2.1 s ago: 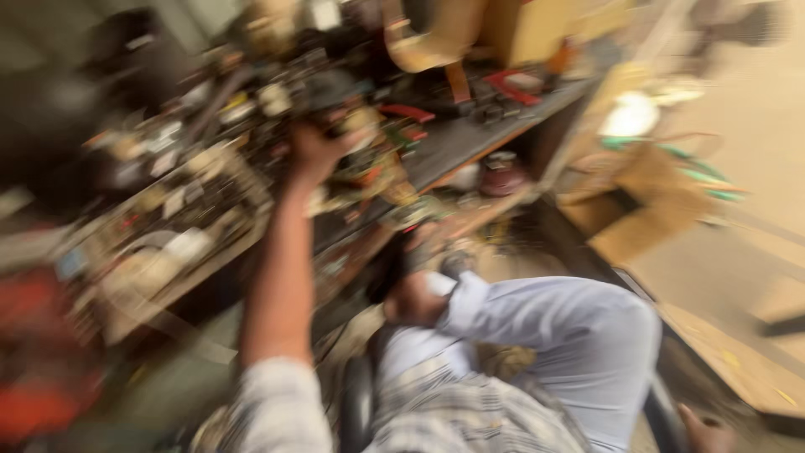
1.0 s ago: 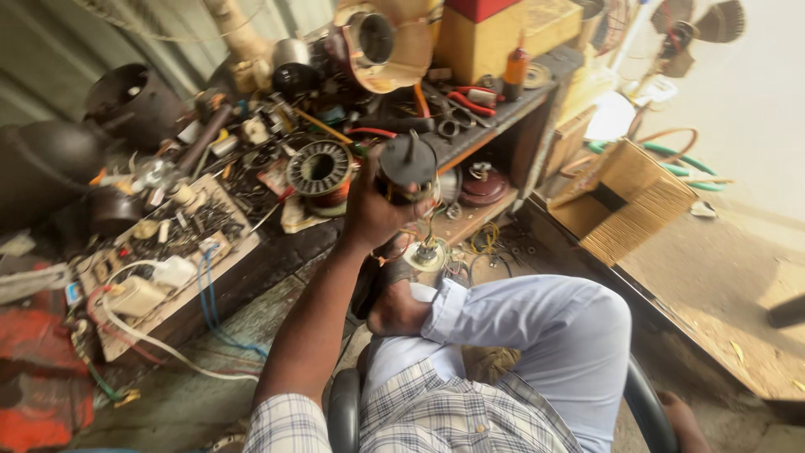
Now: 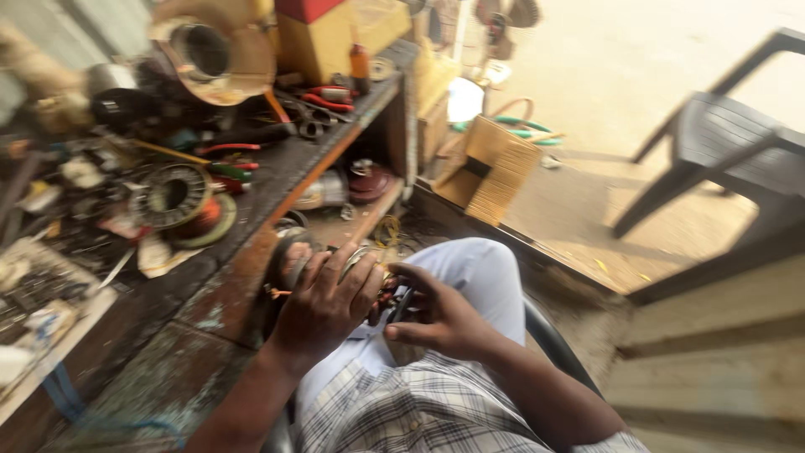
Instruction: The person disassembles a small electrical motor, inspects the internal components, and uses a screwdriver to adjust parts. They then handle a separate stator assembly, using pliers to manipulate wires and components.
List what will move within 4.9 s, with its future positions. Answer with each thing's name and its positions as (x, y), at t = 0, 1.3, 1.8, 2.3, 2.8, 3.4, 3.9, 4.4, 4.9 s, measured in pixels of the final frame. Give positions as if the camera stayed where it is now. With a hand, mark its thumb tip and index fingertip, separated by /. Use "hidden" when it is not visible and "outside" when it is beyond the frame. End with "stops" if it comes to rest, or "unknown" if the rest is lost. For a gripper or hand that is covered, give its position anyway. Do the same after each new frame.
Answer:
small electric motor with black fan and wired switch: (365, 287) (361, 280) (330, 282) (332, 289) (309, 292) (294, 297) (311, 296) (312, 311) (317, 306)
left hand: (372, 295)/(377, 265) (342, 289)/(349, 262) (305, 296)/(347, 278) (318, 302)/(348, 268) (289, 312)/(328, 266) (264, 326)/(303, 261) (281, 327)/(318, 266) (282, 344)/(325, 274) (291, 336)/(333, 278)
right hand: (395, 333)/(394, 267) (368, 336)/(393, 261) (346, 340)/(366, 313) (348, 341)/(366, 314) (341, 358)/(368, 310) (342, 355)/(368, 291) (349, 355)/(376, 297) (336, 372)/(359, 337) (334, 365)/(358, 334)

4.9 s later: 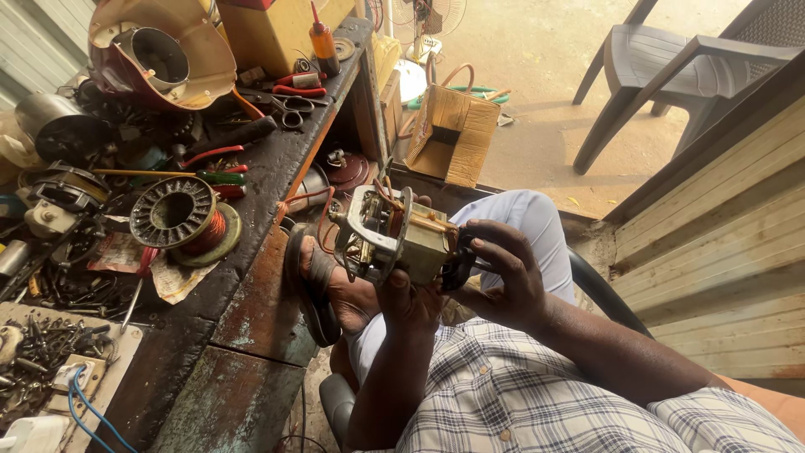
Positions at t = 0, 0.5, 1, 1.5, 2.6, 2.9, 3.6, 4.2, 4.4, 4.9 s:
small electric motor with black fan and wired switch: (413, 242) (400, 238) (406, 233) (403, 233) (374, 243) stops
left hand: (396, 275)/(406, 222) (378, 267)/(410, 208) (377, 257)/(421, 207) (378, 253)/(420, 209) (349, 266)/(384, 211) (346, 266)/(377, 213) (352, 266)/(382, 213) (351, 269)/(381, 213) (353, 271)/(380, 215) (355, 268)/(387, 216)
right hand: (444, 290)/(477, 242) (442, 292)/(468, 249) (444, 292)/(467, 250) (442, 289)/(462, 244) (457, 286)/(464, 283) stops

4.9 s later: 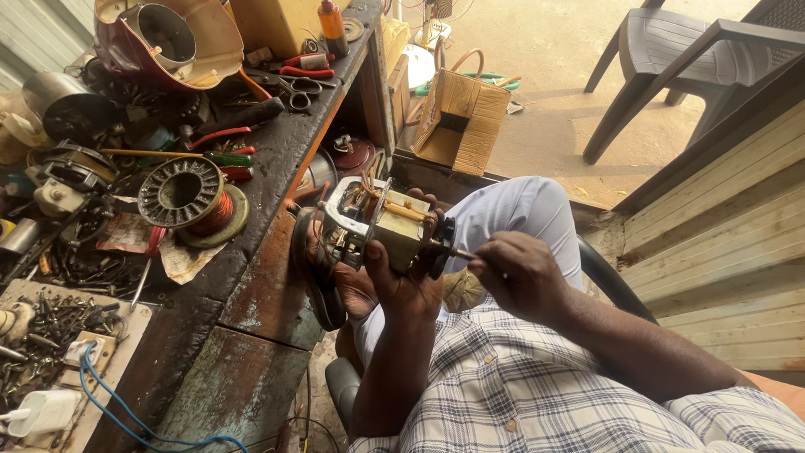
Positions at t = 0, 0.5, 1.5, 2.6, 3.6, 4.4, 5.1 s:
small electric motor with black fan and wired switch: (389, 226) (392, 225) (392, 225) (391, 224) (406, 211) (381, 213) (378, 215)
left hand: (367, 247)/(399, 197) (367, 244)/(399, 197) (369, 245)/(404, 194) (367, 247)/(402, 197) (395, 228)/(423, 201) (374, 224)/(404, 194) (374, 225)/(397, 194)
right hand: (470, 267)/(482, 265) (471, 265)/(482, 264) (473, 267)/(483, 267) (469, 270)/(479, 261) (450, 264)/(472, 210) (432, 267)/(447, 215) (428, 267)/(437, 212)

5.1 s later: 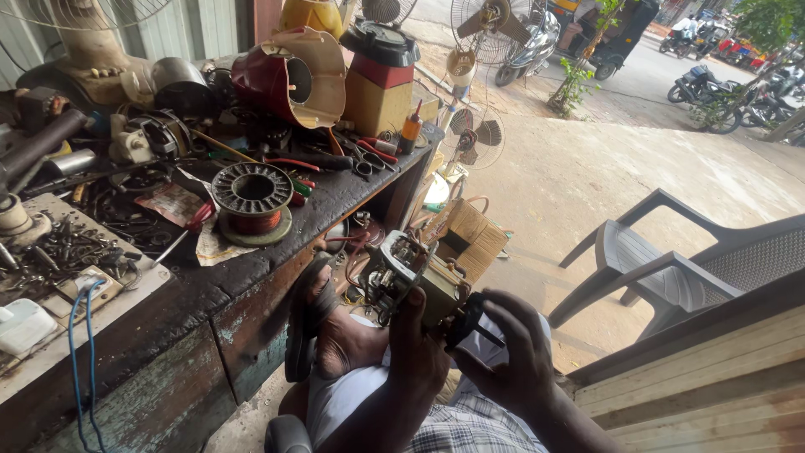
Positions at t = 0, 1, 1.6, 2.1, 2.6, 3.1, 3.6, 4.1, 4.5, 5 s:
small electric motor with black fan and wired switch: (425, 284) (428, 286) (442, 296) (444, 306) (453, 306) (450, 305) (450, 304) (448, 305) (452, 305) (461, 301)
left hand: (414, 293)/(438, 276) (414, 291)/(434, 267) (436, 303)/(450, 280) (422, 313)/(451, 298) (433, 310)/(450, 285) (433, 307)/(458, 286) (436, 308)/(447, 279) (433, 307)/(453, 282) (443, 310)/(457, 282) (456, 321)/(460, 283)
right hand: (454, 346)/(489, 298) (462, 352)/(493, 292) (466, 359)/(503, 314) (466, 373)/(511, 326) (475, 378)/(520, 318) (473, 373)/(510, 317) (470, 368)/(507, 319) (461, 368)/(505, 324) (458, 364)/(509, 321) (465, 361)/(513, 314)

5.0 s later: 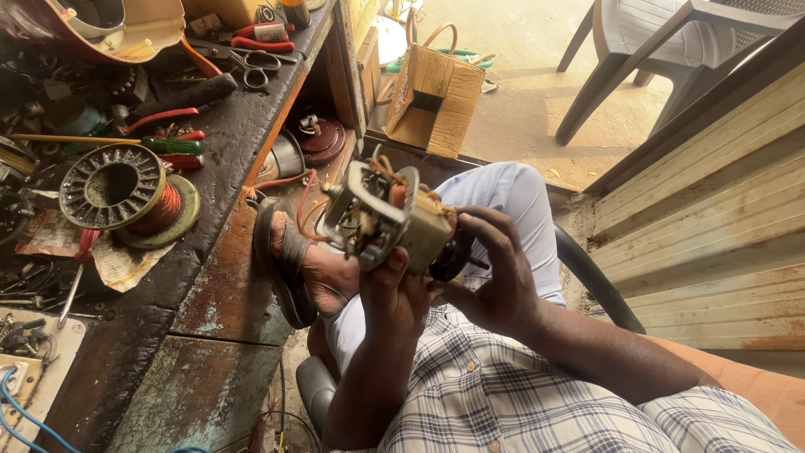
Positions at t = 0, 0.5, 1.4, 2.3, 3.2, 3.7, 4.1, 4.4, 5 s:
small electric motor with black fan and wired switch: (400, 224) (426, 222) (403, 233) (406, 228) stops
left hand: (397, 256)/(397, 196) (413, 265)/(407, 220) (374, 261)/(416, 200) (379, 250)/(410, 207) (375, 246)/(401, 203) (372, 245)/(403, 203) (373, 248)/(405, 207) (380, 245)/(409, 210) (382, 245)/(402, 208)
right hand: (429, 286)/(465, 217) (468, 292)/(490, 211) (433, 298)/(479, 228) (434, 296)/(479, 230) (435, 288)/(469, 233) (434, 292)/(473, 229) (433, 295)/(468, 227) (436, 300)/(471, 219) (435, 295)/(473, 235)

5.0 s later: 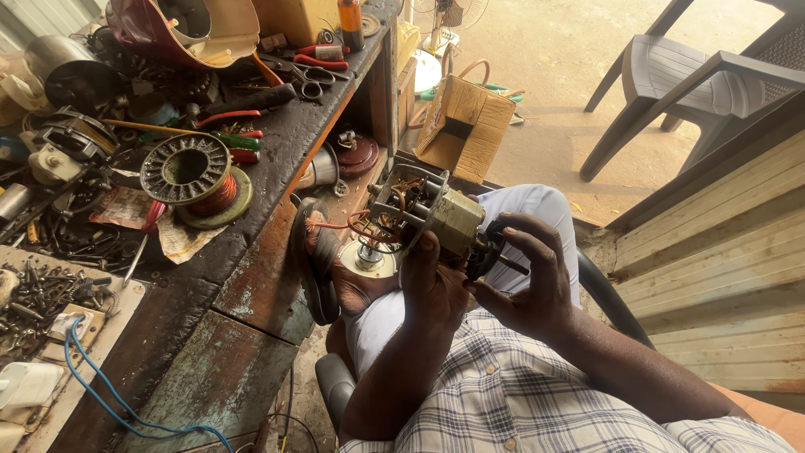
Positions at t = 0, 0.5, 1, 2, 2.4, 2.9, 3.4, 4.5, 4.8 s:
right hand: (469, 286)/(512, 229) (483, 287)/(509, 220) (499, 272)/(496, 224) (479, 264)/(496, 243) (475, 267)/(499, 223) (471, 270)/(498, 238) (473, 267)/(498, 236) (471, 281)/(506, 220) (468, 285)/(505, 216)

